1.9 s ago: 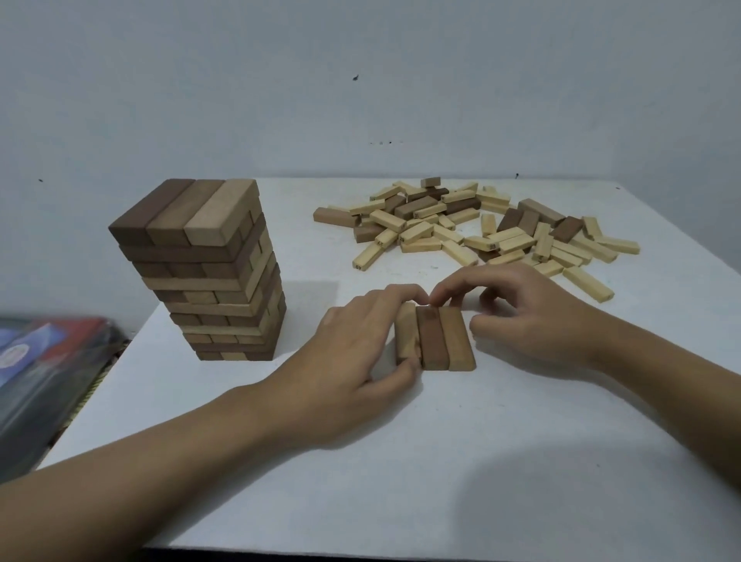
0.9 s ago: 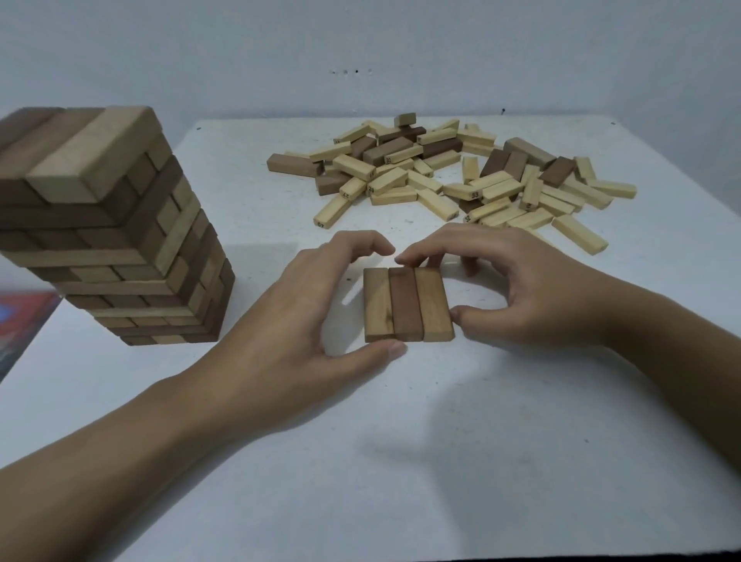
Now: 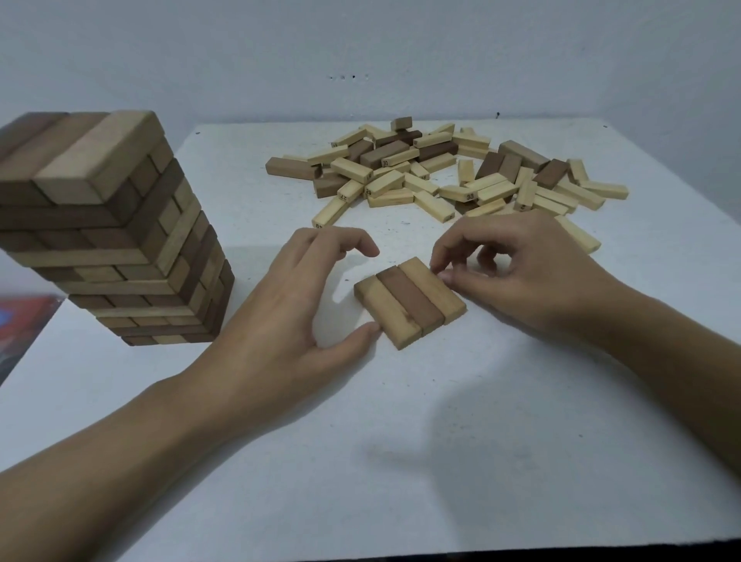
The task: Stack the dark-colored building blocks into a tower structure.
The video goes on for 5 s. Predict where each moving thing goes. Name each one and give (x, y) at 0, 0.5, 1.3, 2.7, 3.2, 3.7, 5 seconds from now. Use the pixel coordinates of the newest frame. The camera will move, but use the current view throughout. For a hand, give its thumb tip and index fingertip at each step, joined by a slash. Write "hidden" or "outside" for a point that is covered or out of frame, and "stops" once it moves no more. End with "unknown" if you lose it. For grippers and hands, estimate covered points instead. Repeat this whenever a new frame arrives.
row of three blocks, light-dark-light: (410, 302) (390, 306) (374, 296) (382, 295) (379, 301) (389, 295) (344, 152)
left hand: (377, 325)/(382, 252) (407, 347)/(385, 248) (392, 329)/(383, 279) (386, 323)/(404, 273) (387, 325)/(405, 279) (377, 333)/(373, 257) (305, 250)/(273, 81)
right hand: (443, 275)/(432, 266) (461, 285)/(396, 227) (415, 307)/(386, 250) (415, 307)/(388, 252) (411, 318)/(393, 264) (421, 320)/(413, 268) (451, 221)/(444, 131)

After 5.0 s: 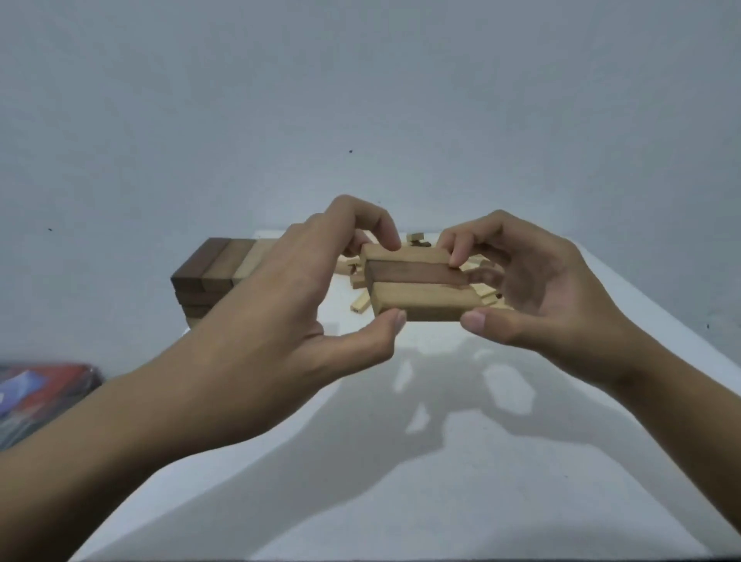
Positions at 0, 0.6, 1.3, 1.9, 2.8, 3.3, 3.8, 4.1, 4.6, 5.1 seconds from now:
row of three blocks, light-dark-light: (419, 282) (218, 220) (216, 246) (215, 247) (231, 250) (237, 250) stops
left hand: (402, 321)/(401, 260) (182, 249)/(194, 173) (183, 272)/(205, 195) (148, 258)/(193, 202) (184, 280)/(211, 227) (197, 283)/(230, 242) (197, 288)/(234, 255) (197, 290)/(238, 261) (180, 269)/(172, 196) (292, 235)/(307, 226)
right hand: (463, 311)/(457, 267) (251, 256)/(269, 220) (239, 278)/(256, 242) (270, 240)/(276, 221) (250, 255)/(282, 223) (244, 258)/(281, 224) (239, 269)/(280, 224) (240, 267)/(279, 227) (269, 238)/(295, 207) (338, 214)/(329, 224)

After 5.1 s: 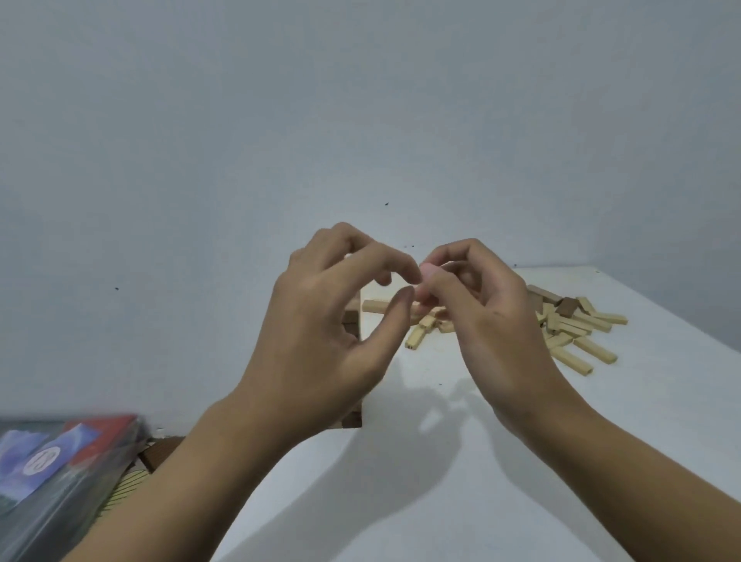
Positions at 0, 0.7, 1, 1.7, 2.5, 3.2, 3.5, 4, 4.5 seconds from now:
brown wooden block: hidden hidden (515, 325) (515, 325) (517, 319) (492, 308) (491, 315) (492, 317) (490, 340)
medium-brown wooden block: hidden (538, 300) (538, 300) (538, 300) (538, 300) (531, 300) (528, 300) (523, 300) (528, 323)
dark reddish-brown wooden block: (519, 301) (519, 301) (519, 301) (519, 301) (519, 301) (511, 305) (512, 302) (510, 297) (509, 316)
left hand: (406, 288)/(417, 280) (509, 349)/(506, 324) (510, 334)/(506, 304) (495, 321)/(509, 321) (530, 327)/(530, 329) (485, 293)/(493, 291) (477, 291)/(485, 293) (480, 290)/(489, 294) (488, 301)/(486, 290)
right hand: (427, 267)/(420, 275) (555, 352)/(541, 335) (521, 340)/(507, 310) (547, 306)/(534, 288) (543, 320)/(534, 316) (524, 290)/(518, 290) (501, 298)/(506, 305) (505, 305)/(500, 287) (512, 328)/(512, 298)

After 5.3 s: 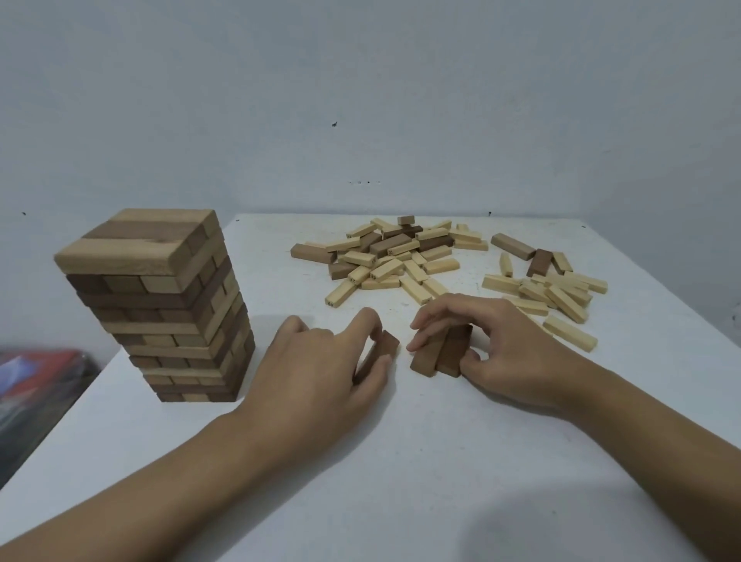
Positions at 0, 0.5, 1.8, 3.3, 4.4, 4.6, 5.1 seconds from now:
brown wooden block: (379, 353) (373, 357) (367, 362) (368, 357) (68, 197) (42, 189) (63, 195)
medium-brown wooden block: (430, 351) (395, 346) (389, 356) (392, 357) (112, 196) (78, 186) (95, 192)
dark reddish-brown wooden block: (454, 350) (418, 355) (410, 354) (415, 355) (163, 195) (124, 182) (130, 190)
left hand: (395, 338)/(381, 337) (396, 352)/(393, 344) (405, 396)/(399, 320) (407, 409)/(387, 308) (44, 294)/(60, 65) (13, 266)/(42, 74) (41, 234)/(97, 110)
right hand: (477, 355)/(418, 328) (433, 352)/(410, 324) (429, 363)/(398, 326) (403, 396)/(400, 325) (126, 289)/(142, 116) (85, 268)/(88, 118) (56, 237)/(90, 125)

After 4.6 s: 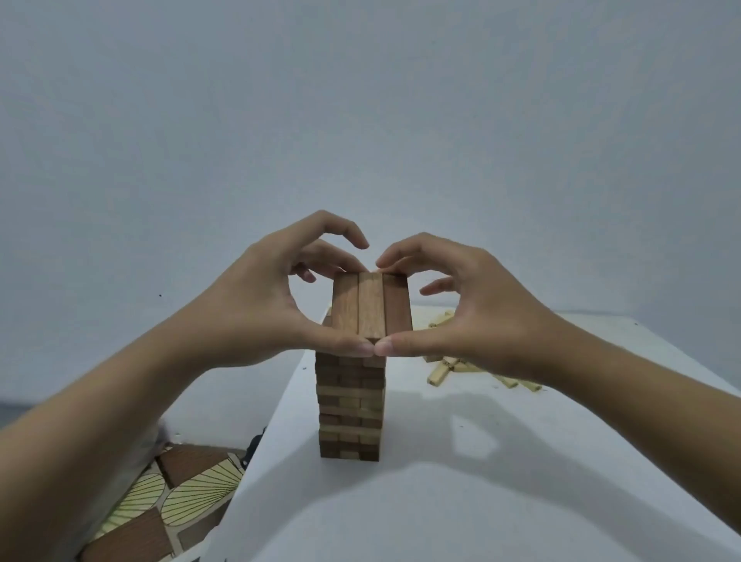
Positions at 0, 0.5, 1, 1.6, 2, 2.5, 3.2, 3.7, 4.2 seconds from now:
brown wooden block: (345, 305) (324, 303) (331, 315) stops
medium-brown wooden block: (370, 305) (347, 303) (353, 315) stops
dark reddish-brown wooden block: (397, 304) (370, 302) (375, 313) (378, 319) stops
left hand: (377, 351)/(365, 250) (343, 330)/(349, 255) (345, 338)/(352, 265) (345, 343)/(347, 274) (346, 346)/(352, 276) (398, 261)/(393, 247) (495, 384)/(478, 343) (473, 366)/(464, 341) (452, 366)/(469, 345)
right hand: (376, 351)/(379, 269) (344, 331)/(350, 265) (350, 332)/(357, 271) (357, 347)/(367, 290) (356, 347)/(368, 287) (423, 265)/(423, 265) (552, 391)/(538, 368) (482, 373)/(469, 339) (496, 365)/(481, 361)

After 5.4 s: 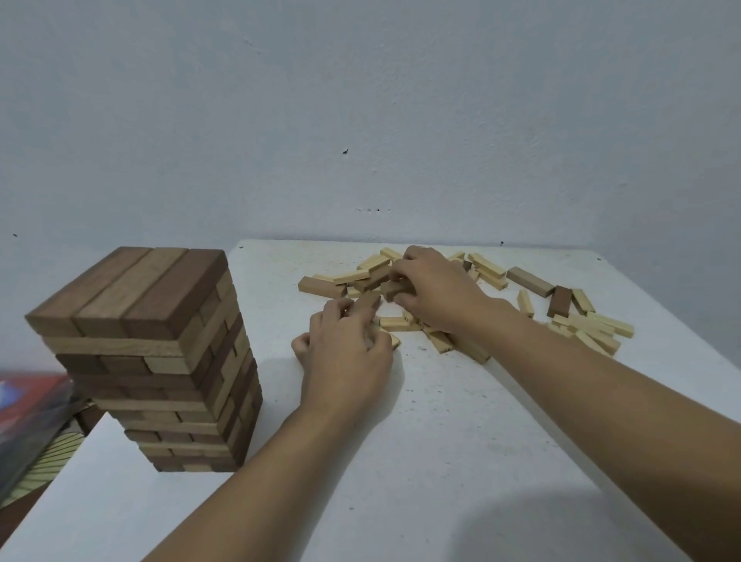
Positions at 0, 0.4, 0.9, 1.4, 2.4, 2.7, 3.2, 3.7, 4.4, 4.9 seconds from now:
brown wooden block: (368, 304) (400, 298) (438, 389) (435, 387) (435, 387) (437, 390) (445, 396) (437, 400) (436, 402) (446, 376)
brown wooden block: (395, 286) (454, 286) (483, 407) (482, 401) (482, 401) (482, 401) (471, 404) (461, 401) (460, 402) (457, 392)
brown wooden block: (373, 277) (373, 277) (373, 277) (373, 277) (424, 284) (515, 372) (506, 413) (493, 414) (491, 412) (473, 418)
left hand: (372, 323)/(387, 294) (379, 298)/(397, 295) (458, 362)/(447, 351) (420, 332)/(417, 346) (405, 340)/(406, 340) (458, 371)/(443, 354) (474, 447)/(453, 362) (470, 441)/(454, 360) (464, 377)/(432, 367) (480, 434)/(444, 374)
right hand: (397, 290)/(398, 281) (428, 287)/(438, 271) (465, 363)/(470, 373) (399, 280)/(392, 272) (432, 289)/(427, 276) (504, 370)/(488, 361) (494, 431)/(478, 388) (478, 433)/(469, 387) (500, 403)/(477, 365) (479, 426)/(466, 361)

